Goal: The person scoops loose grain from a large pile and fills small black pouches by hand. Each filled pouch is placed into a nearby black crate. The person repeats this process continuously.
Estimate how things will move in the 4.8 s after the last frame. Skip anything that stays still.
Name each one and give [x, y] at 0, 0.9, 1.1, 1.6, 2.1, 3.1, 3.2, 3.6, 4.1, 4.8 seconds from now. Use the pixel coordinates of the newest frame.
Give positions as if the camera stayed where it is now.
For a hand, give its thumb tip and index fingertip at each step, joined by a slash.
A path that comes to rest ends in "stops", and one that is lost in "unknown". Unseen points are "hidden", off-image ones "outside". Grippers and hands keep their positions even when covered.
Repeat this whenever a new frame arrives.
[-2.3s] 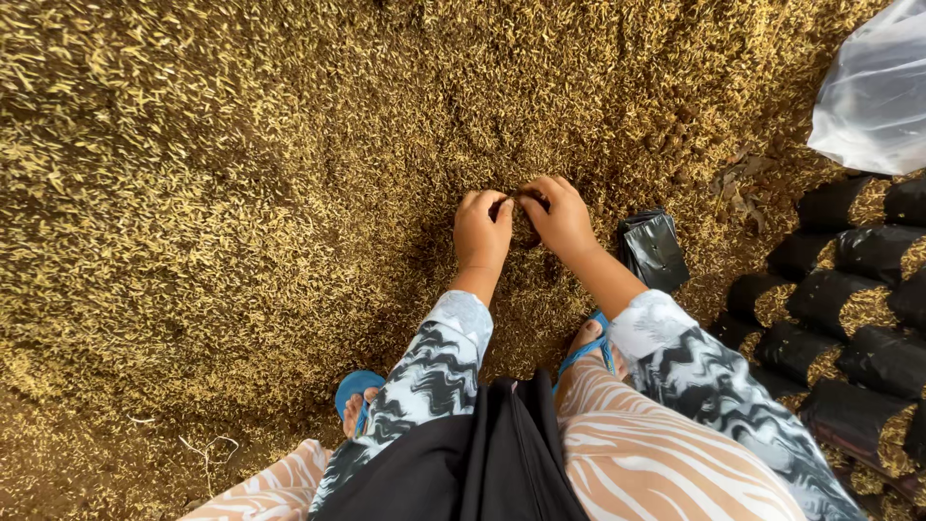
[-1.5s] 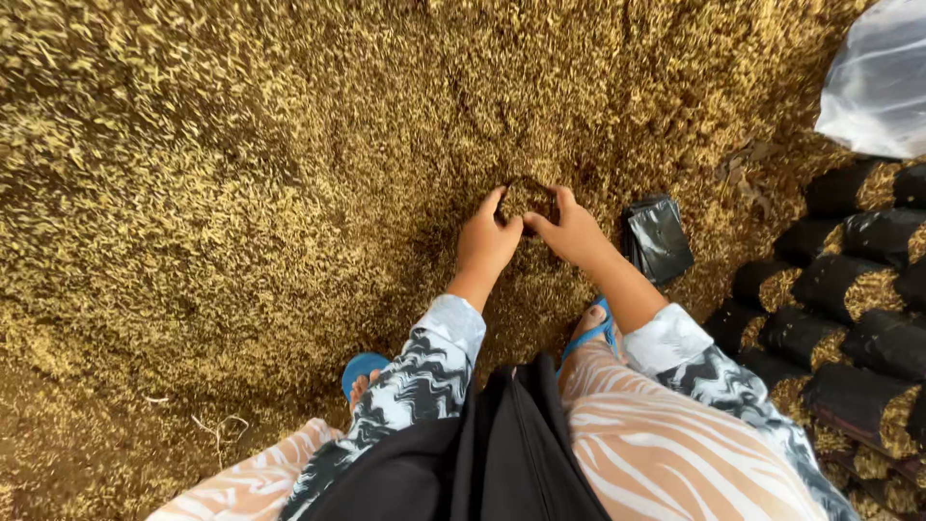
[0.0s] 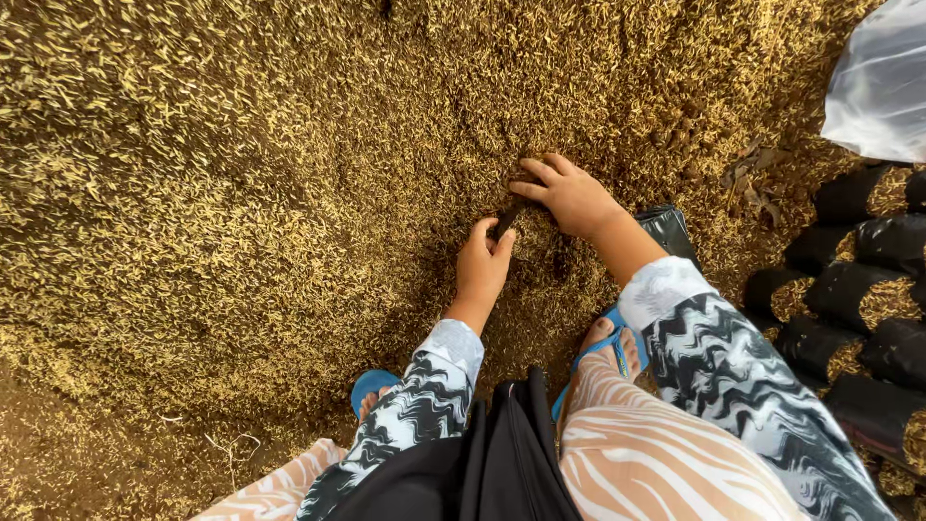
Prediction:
left hand: [513, 234]/[500, 224] [506, 232]/[500, 242] [506, 233]/[501, 241] [509, 231]/[499, 243] [521, 241]/[503, 258] [509, 239]/[496, 238] [512, 225]/[498, 215] [520, 215]/[510, 217] [514, 227]/[509, 224] [507, 242]/[501, 252]
right hand: [554, 206]/[514, 186] [548, 266]/[521, 229] [548, 274]/[519, 237] [536, 304]/[530, 281] [577, 235]/[578, 239] [542, 260]/[524, 234] [544, 232]/[538, 213] [535, 213]/[537, 200] [575, 227]/[558, 208] [546, 269]/[522, 229]

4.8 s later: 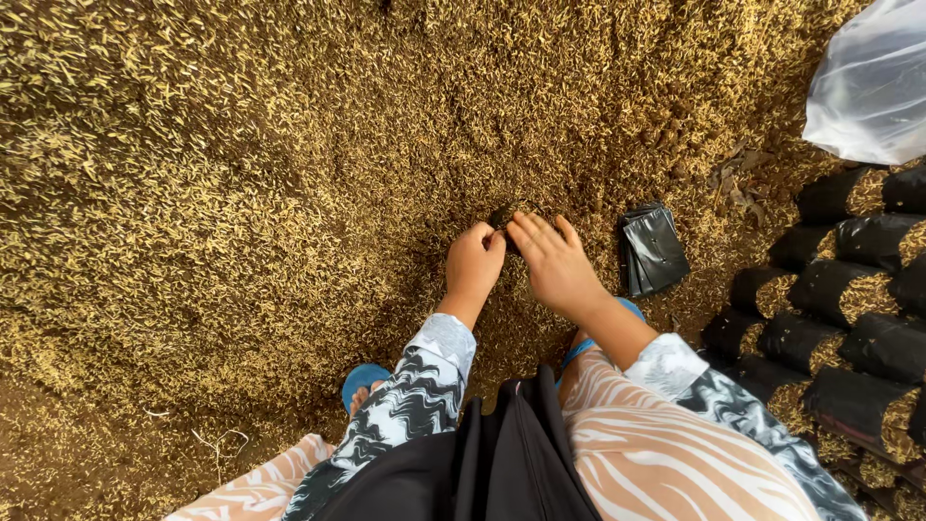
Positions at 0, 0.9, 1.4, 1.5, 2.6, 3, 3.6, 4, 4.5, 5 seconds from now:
black pouch filled with grain: [509, 226] [525, 231] [519, 229] [519, 229] [715, 313] outside outside hidden hidden hidden
empty black plastic pouch: [654, 247] [654, 247] [654, 247] [654, 247] [654, 247] [654, 247] [654, 247] [654, 247] [639, 230] [643, 248]
left hand: [500, 234]/[494, 245] [510, 223]/[488, 238] [507, 238]/[494, 250] [506, 238]/[495, 248] [616, 247]/[604, 245] [695, 278]/[700, 273] [697, 278]/[701, 273] [679, 274]/[679, 269] [612, 248]/[612, 244] [591, 253]/[592, 249]
right hand: [538, 261]/[515, 220] [568, 231]/[556, 204] [552, 231]/[534, 207] [553, 236]/[530, 207] [697, 353]/[724, 284] outside outside outside [638, 258]/[655, 247] [659, 239]/[660, 237]

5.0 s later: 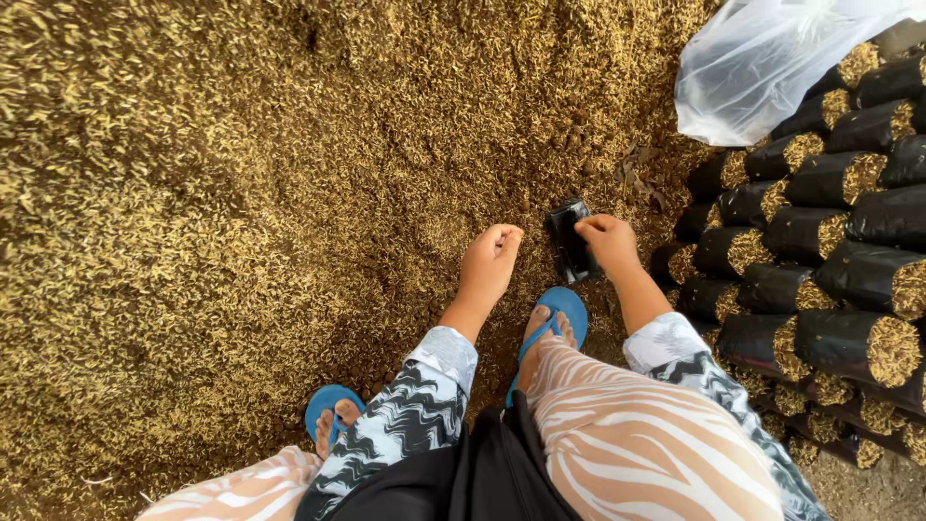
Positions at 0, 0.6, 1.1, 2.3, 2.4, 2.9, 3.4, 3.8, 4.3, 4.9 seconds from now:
empty black plastic pouch: [572, 240] [503, 232] [459, 211] [468, 187] [479, 191] [484, 214] [485, 203] [475, 202] [465, 216] [469, 190]
left hand: [517, 236]/[519, 234] [492, 247]/[478, 217] [420, 231]/[414, 227] [426, 223]/[430, 249] [440, 232]/[428, 247] [443, 229]/[434, 224] [426, 202]/[422, 201] [426, 213]/[431, 214] [417, 206]/[420, 204] [416, 202]/[418, 187]
right hand: [578, 224]/[579, 223] [483, 222]/[495, 213] [444, 230]/[448, 217] [476, 200]/[476, 158] [488, 190]/[487, 155] [492, 216]/[491, 181] [501, 203]/[470, 187] [493, 188]/[475, 166] [434, 192]/[457, 210] [445, 164]/[440, 179]

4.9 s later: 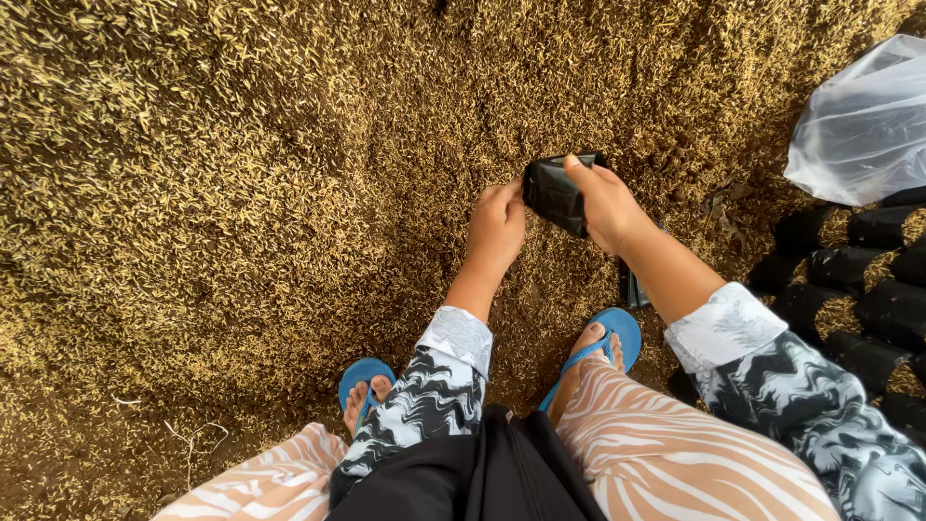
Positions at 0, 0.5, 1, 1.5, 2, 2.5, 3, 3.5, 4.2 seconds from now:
empty black plastic pouch: [558, 192] [542, 203] [537, 200] [512, 168] [505, 39] [519, 108] [539, 176] [530, 186] [532, 165]
left hand: [518, 198]/[521, 182] [515, 181]/[508, 191] [506, 188]/[503, 189] [481, 136]/[482, 136] [463, 43]/[463, 42] [480, 93]/[480, 97] [510, 183]/[510, 185] [526, 197]/[515, 188] [720, 329]/[713, 323]
right hand: [564, 166]/[551, 180] [533, 253]/[531, 233] [561, 181]/[565, 190] [437, 370]/[442, 358] [490, 332]/[484, 324] [538, 234]/[540, 219] [539, 184]/[542, 183] [529, 233]/[528, 229] [545, 205]/[548, 204]

